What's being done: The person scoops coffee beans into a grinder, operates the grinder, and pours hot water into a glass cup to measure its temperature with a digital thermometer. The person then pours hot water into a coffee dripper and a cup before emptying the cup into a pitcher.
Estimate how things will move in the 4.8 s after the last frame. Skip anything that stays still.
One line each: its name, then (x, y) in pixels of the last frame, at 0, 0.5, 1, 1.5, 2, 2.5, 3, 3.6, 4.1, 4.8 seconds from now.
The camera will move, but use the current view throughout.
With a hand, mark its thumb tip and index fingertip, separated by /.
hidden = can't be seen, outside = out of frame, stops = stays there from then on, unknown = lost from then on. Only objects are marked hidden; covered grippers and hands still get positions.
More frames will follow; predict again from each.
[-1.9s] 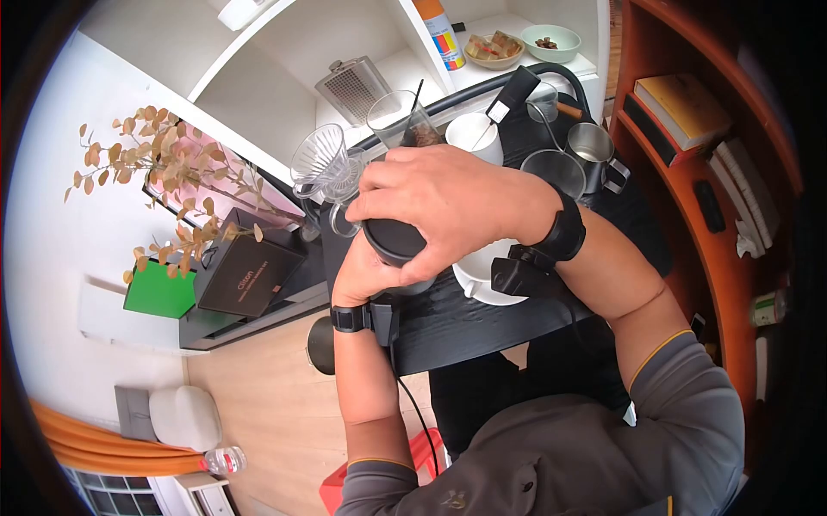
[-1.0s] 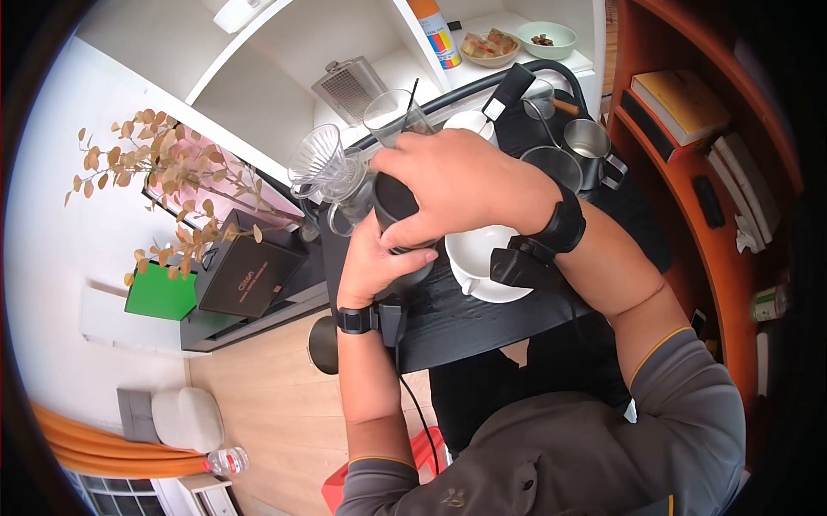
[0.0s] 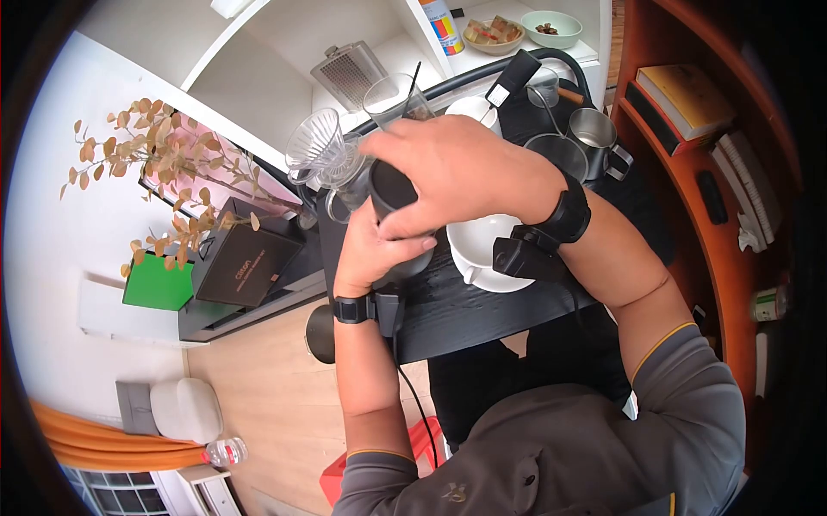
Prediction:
black cylindrical coffee grinder: (398, 210) (395, 217) (392, 228) (394, 231) (393, 232) (405, 226) (401, 224) (402, 213) (402, 207) (402, 222)
right hand: (408, 218)/(381, 153) (409, 232)/(376, 166) (406, 236)/(368, 180) (412, 242)/(364, 196) (405, 244)/(366, 191) (424, 242)/(379, 177) (433, 239)/(380, 177) (425, 231)/(388, 162) (424, 220)/(394, 161) (420, 232)/(376, 177)

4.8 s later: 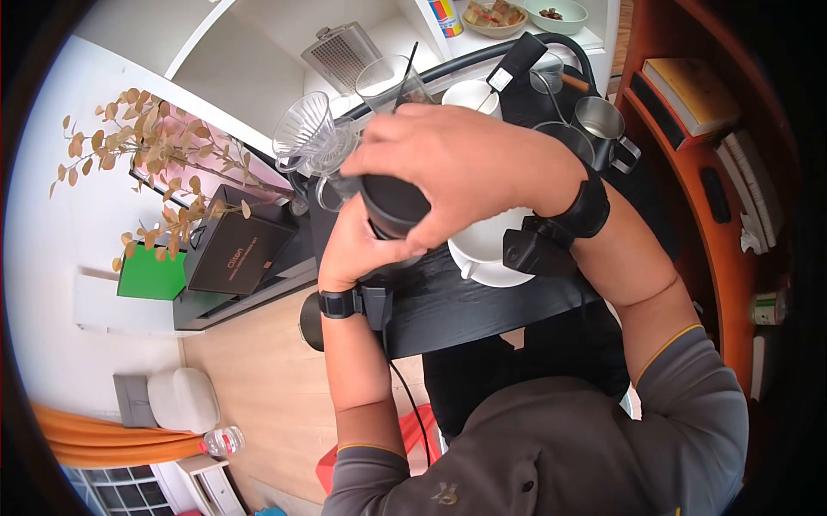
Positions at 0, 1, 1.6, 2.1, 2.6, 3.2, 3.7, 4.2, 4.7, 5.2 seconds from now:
right hand: (415, 226)/(367, 166) (412, 212)/(383, 147) (428, 222)/(363, 168) (417, 236)/(369, 176) (412, 228)/(384, 152) (416, 223)/(389, 155) (417, 216)/(398, 154) (415, 222)/(394, 155) (411, 230)/(384, 158) (420, 224)/(398, 158)

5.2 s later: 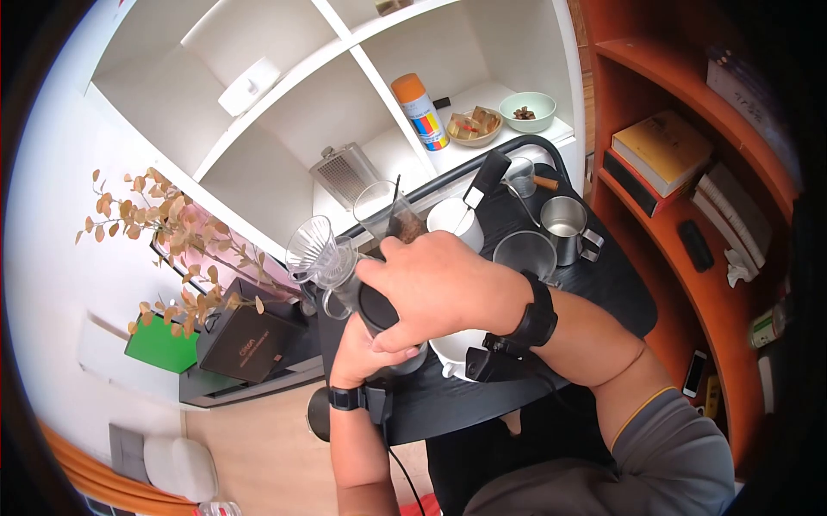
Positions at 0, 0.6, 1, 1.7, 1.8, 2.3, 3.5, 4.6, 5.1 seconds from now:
right hand: (400, 335)/(383, 282) (391, 328)/(390, 269) (396, 334)/(368, 270) (399, 321)/(378, 255) (402, 328)/(369, 260) (400, 325)/(373, 256) (402, 329)/(374, 277) stops

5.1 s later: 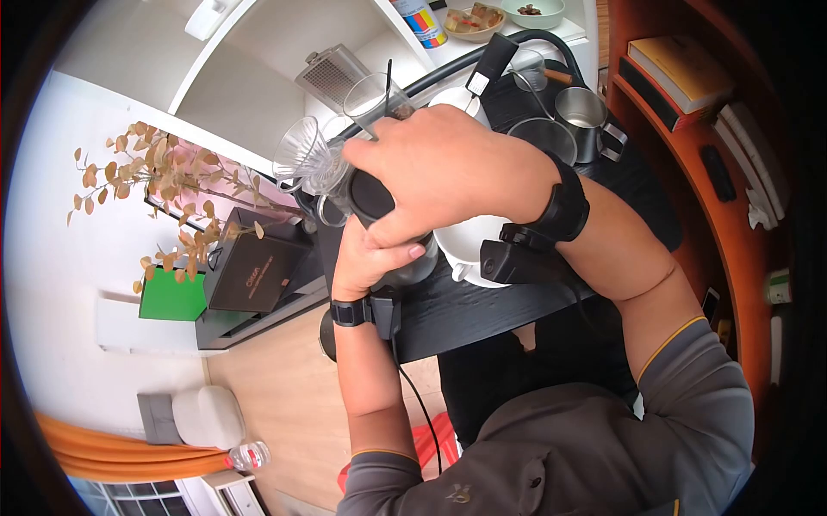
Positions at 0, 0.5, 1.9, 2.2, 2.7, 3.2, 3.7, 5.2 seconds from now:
black cylindrical coffee grinder: (379, 212) (373, 227) (377, 210) (375, 229) (375, 223) (376, 217) (374, 210) (373, 229)
left hand: (419, 256)/(402, 202) (412, 261)/(391, 202) (421, 251)/(406, 203) (410, 265)/(391, 201) (409, 261)/(395, 202) (410, 256)/(396, 196) (413, 255)/(401, 202) (404, 268)/(390, 206)
right hand: (399, 231)/(373, 166) (391, 237)/(352, 174) (395, 223)/(371, 160) (400, 239)/(359, 187) (393, 233)/(364, 170) (393, 226)/(370, 161) (389, 228)/(377, 163) (391, 238)/(351, 177)

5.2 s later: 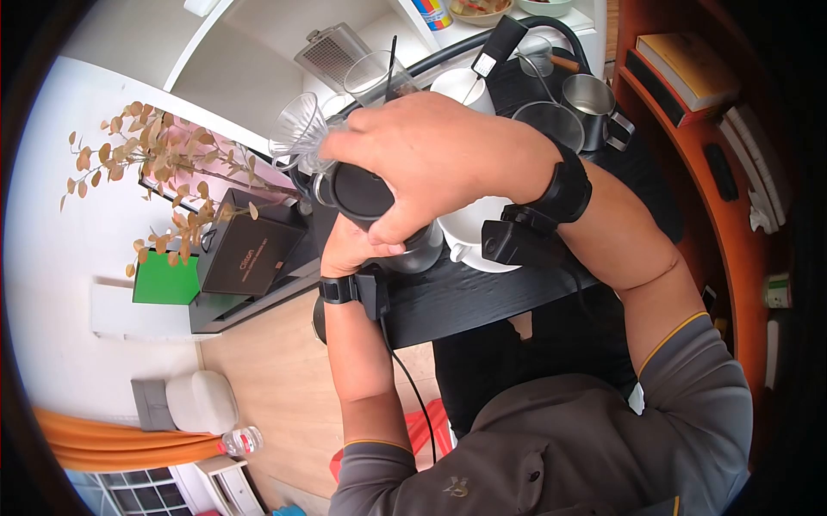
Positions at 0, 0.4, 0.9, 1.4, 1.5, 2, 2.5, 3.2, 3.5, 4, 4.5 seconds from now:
black cylindrical coffee grinder: (371, 206) (369, 196) (370, 200) (369, 204) (369, 199) (370, 201) (370, 202) (371, 199) (372, 190) (369, 196) (370, 204)
right hand: (390, 216)/(350, 151) (386, 205)/(353, 140) (385, 209)/(349, 145) (380, 211)/(347, 143) (380, 208)/(348, 140) (389, 209)/(351, 144) (386, 210)/(353, 143) (385, 211)/(362, 140) (382, 201)/(372, 134) (388, 208)/(356, 140) (390, 209)/(349, 152)

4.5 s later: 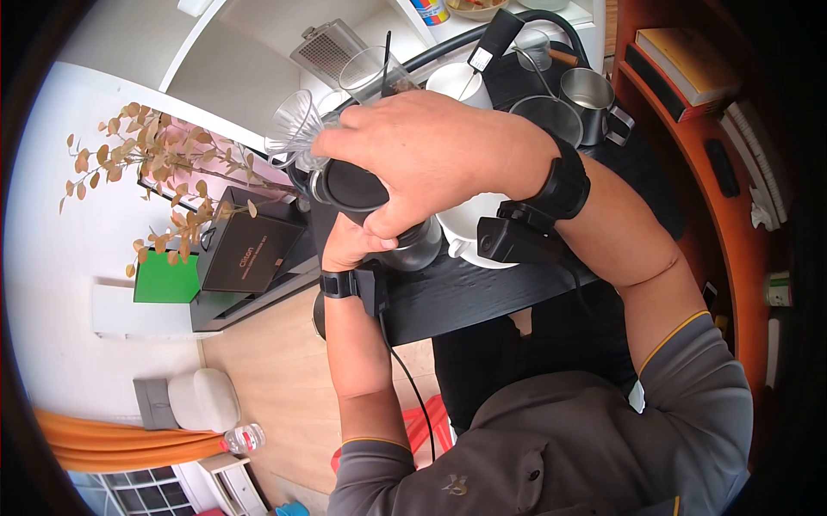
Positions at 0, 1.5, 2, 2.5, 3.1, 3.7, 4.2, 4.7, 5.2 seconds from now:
black cylindrical coffee grinder: (366, 201) (364, 194) (365, 196) (362, 194) (371, 203) (365, 203) (356, 209) (348, 207) (349, 204)
left hand: (395, 243)/(386, 185) (395, 236)/(397, 196) (394, 240)/(391, 181) (392, 240)/(392, 205) (397, 249)/(391, 178) (403, 253)/(384, 166) stops
right hand: (385, 207)/(343, 150) (376, 201)/(361, 143) (375, 209)/(355, 144) (370, 211)/(354, 141) (371, 222)/(334, 146) (358, 233)/(318, 144) (342, 247)/(300, 165) (333, 240)/(287, 173) (336, 234)/(285, 174)

